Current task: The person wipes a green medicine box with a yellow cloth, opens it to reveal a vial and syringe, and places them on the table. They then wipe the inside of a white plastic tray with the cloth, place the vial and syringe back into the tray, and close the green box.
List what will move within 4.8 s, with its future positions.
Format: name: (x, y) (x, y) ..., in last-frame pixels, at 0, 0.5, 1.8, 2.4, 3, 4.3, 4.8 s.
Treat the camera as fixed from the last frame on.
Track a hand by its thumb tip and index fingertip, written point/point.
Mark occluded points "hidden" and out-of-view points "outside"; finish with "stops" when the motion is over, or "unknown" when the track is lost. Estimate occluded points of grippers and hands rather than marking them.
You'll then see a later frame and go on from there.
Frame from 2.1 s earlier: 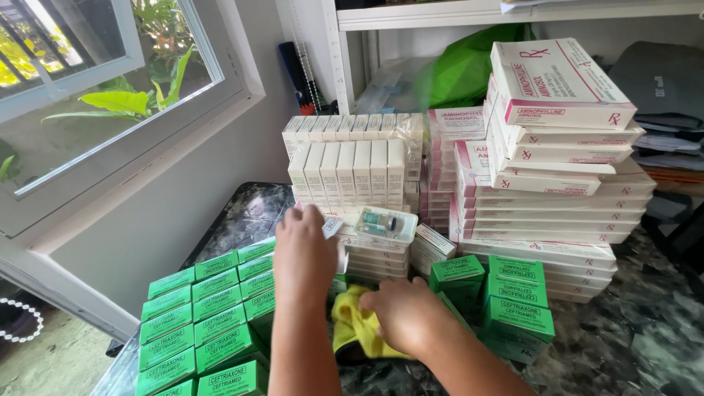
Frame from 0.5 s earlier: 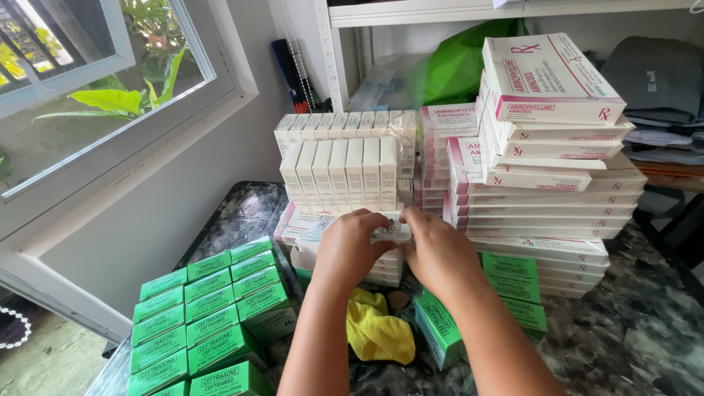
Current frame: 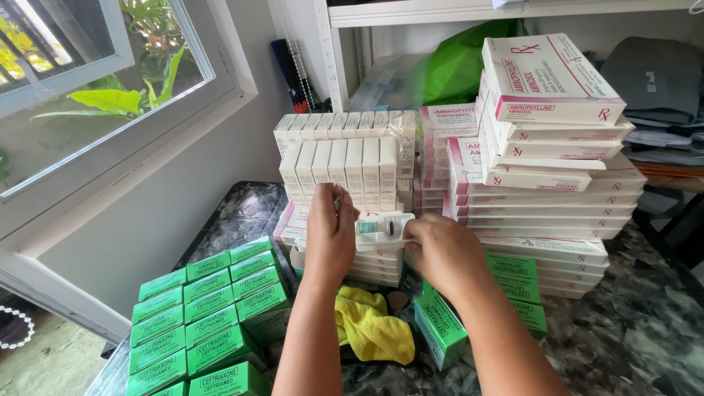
yellow cloth with grey backing: (374, 327) (374, 327) (374, 327) (374, 327) (374, 327) (374, 327) (349, 331)
white plastic tray: (384, 229) (394, 228) (409, 204) (408, 206) (407, 209) (321, 194) (357, 214)
glass vial with dark cap: (374, 227) (380, 228) (358, 206) stops
small clear ampoule with teal label: (337, 202) hidden hidden hidden hidden (350, 211) (350, 211)
left hand: (350, 199)/(347, 195) (386, 238)/(382, 220) (358, 208)/(344, 200) (340, 192)/(347, 185) (342, 200)/(343, 187) (334, 207)/(300, 151) (322, 185)/(367, 169)
right hand: (410, 249)/(410, 242) (412, 244)/(407, 238) (428, 227)/(435, 220) (430, 230)/(436, 222) (430, 232)/(437, 224) (374, 270)/(392, 234) (364, 337)/(348, 315)

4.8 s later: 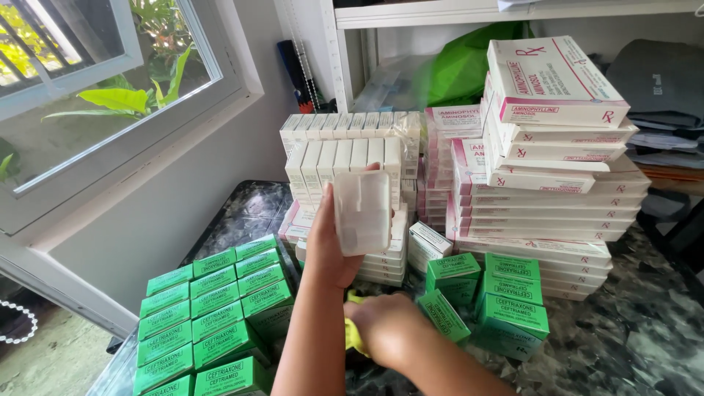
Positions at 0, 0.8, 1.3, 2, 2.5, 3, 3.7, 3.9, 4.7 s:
yellow cloth with grey backing: (353, 328) (404, 229) (400, 249) (444, 218) (429, 271) (491, 238) (401, 253) (400, 253) (410, 259)
white plastic tray: (362, 211) (400, 195) (394, 204) (375, 212) (402, 219) (400, 221) (384, 206) (380, 217) (391, 217)
left hand: (327, 182)/(372, 167) (378, 193)/(410, 178) (372, 191)/(405, 173) (352, 186)/(400, 169) (369, 189)/(413, 174) (375, 191)/(408, 176) (374, 201)/(389, 172) (362, 198)/(389, 171) (370, 199)/(399, 177)
right hand: (367, 335)/(352, 313) (397, 243)/(403, 201) (400, 280)/(383, 249) (491, 213)/(495, 191) (421, 238)/(436, 212) (520, 186)/(541, 202) (406, 251)/(395, 234) (400, 252)/(386, 221) (419, 260)/(406, 240)

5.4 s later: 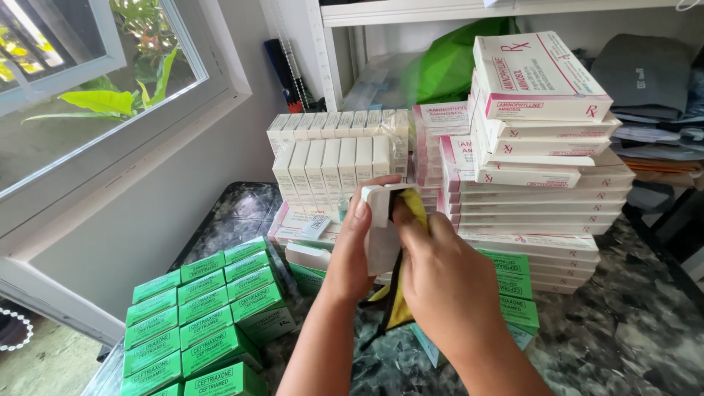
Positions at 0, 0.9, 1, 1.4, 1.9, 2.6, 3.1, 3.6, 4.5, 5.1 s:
yellow cloth with grey backing: (400, 259) (404, 258) (402, 264) (386, 264) (380, 259) (377, 276) (365, 270) (362, 283) (369, 278) (366, 284)
white plastic tray: (382, 224) (381, 224) (379, 215) (366, 209) (356, 223) (379, 212) (367, 212) (366, 218) stops
left hand: (362, 204)/(392, 180) (370, 206)/(393, 178) (365, 203)/(387, 178) (347, 203)/(368, 173) (334, 198)/(373, 176) (347, 211)/(385, 180) (333, 214)/(373, 178) (329, 215)/(368, 178) (338, 220)/(372, 180) (335, 216)/(370, 183)
right hand: (407, 249)/(396, 206) (415, 243)/(397, 206) (412, 261)/(397, 239) (393, 261)/(374, 230) (387, 241)/(369, 204) (383, 261)/(366, 220) (370, 280)/(358, 229) (367, 293)/(353, 238) (374, 285)/(358, 233) (376, 293)/(360, 247)

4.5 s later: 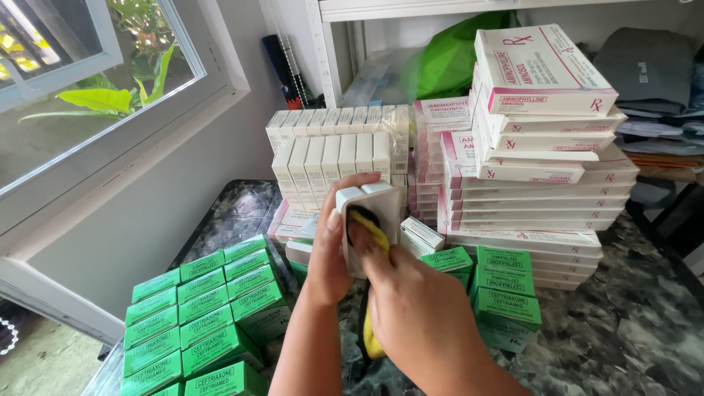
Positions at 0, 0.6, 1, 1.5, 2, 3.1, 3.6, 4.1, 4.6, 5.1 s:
yellow cloth with grey backing: (370, 275) (366, 281) (372, 277) (384, 303) (399, 285) (372, 276) (370, 279) (380, 281) (387, 283) (372, 289)
white plastic tray: (368, 215) (367, 216) (377, 211) (363, 226) (366, 230) (383, 209) (388, 211) (391, 209) (392, 211) (377, 213)
left hand: (338, 217)/(372, 177) (335, 213)/(370, 179) (346, 218)/(380, 181) (311, 217)/(365, 180) (324, 211)/(379, 176) (356, 210)/(385, 180) (350, 207)/(387, 180) (360, 208)/(392, 182) (363, 204)/(393, 183) (341, 208)/(381, 180)
right hand: (374, 282)/(358, 230) (377, 290)/(360, 244) (379, 277)/(367, 226) (397, 305)/(361, 253) (406, 272)/(380, 216) (381, 270)/(373, 222) (381, 276)/(372, 217) (391, 272)/(382, 217) (394, 274)/(383, 217) (379, 281)/(366, 222)

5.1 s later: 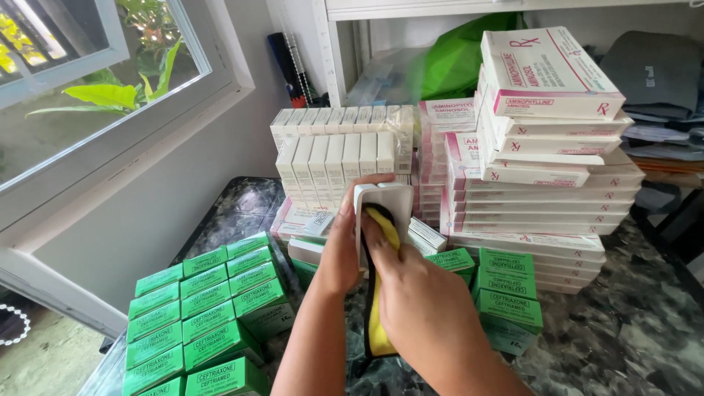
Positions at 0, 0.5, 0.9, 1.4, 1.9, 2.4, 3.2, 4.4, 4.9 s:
yellow cloth with grey backing: (377, 286) (374, 297) (423, 275) (410, 290) (410, 289) (410, 294) (407, 294) (403, 297) (416, 281)
white plastic tray: (384, 211) (376, 208) (366, 215) (385, 213) (389, 212) (393, 213) (392, 216) (388, 217) (394, 211)
left hand: (348, 205)/(388, 179) (345, 198)/(381, 175) (336, 202)/(357, 175) (367, 204)/(374, 198) (366, 205)/(374, 187) (368, 205)/(377, 188) (367, 208)/(374, 190) (363, 208)/(370, 192) (372, 207)/(384, 168)
right hand: (384, 278)/(373, 220) (382, 278)/(367, 229) (423, 235)/(412, 191) (403, 231)/(403, 206) (404, 229)/(405, 210) (405, 229)/(404, 214) (403, 231)/(402, 214) (399, 233)/(399, 218) (407, 220)/(437, 179)

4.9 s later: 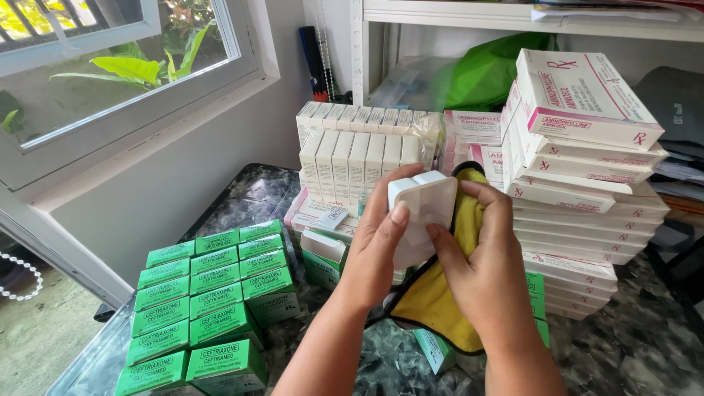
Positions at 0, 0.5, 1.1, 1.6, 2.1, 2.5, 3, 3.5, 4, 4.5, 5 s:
yellow cloth with grey backing: (435, 286) (413, 292) (385, 258) (385, 234) (400, 306) (418, 303) (433, 281) (434, 285) (428, 304) (428, 307) (432, 292)
white plastic tray: (421, 215) (411, 206) (399, 198) (396, 201) (412, 202) (418, 200) (424, 206) (433, 217) (437, 209) (443, 214) (411, 216)
left hand: (404, 207)/(416, 170) (378, 195)/(421, 174) (361, 196)/(396, 167) (364, 193)/(393, 169) (385, 196)/(411, 173) (397, 201)/(424, 175) (401, 228)/(423, 186) (408, 242)/(430, 192) (417, 221)/(436, 183) (421, 222)/(444, 186) (376, 198)/(411, 167)
right hand: (432, 225)/(467, 187) (417, 235)/(418, 212) (393, 257)/(382, 224) (391, 269)/(379, 240) (415, 250)/(401, 226) (416, 237)/(427, 216) (422, 232)/(435, 227) (424, 233)/(439, 233) (427, 228)/(440, 221) (432, 230)/(442, 226) (432, 231)/(438, 215)

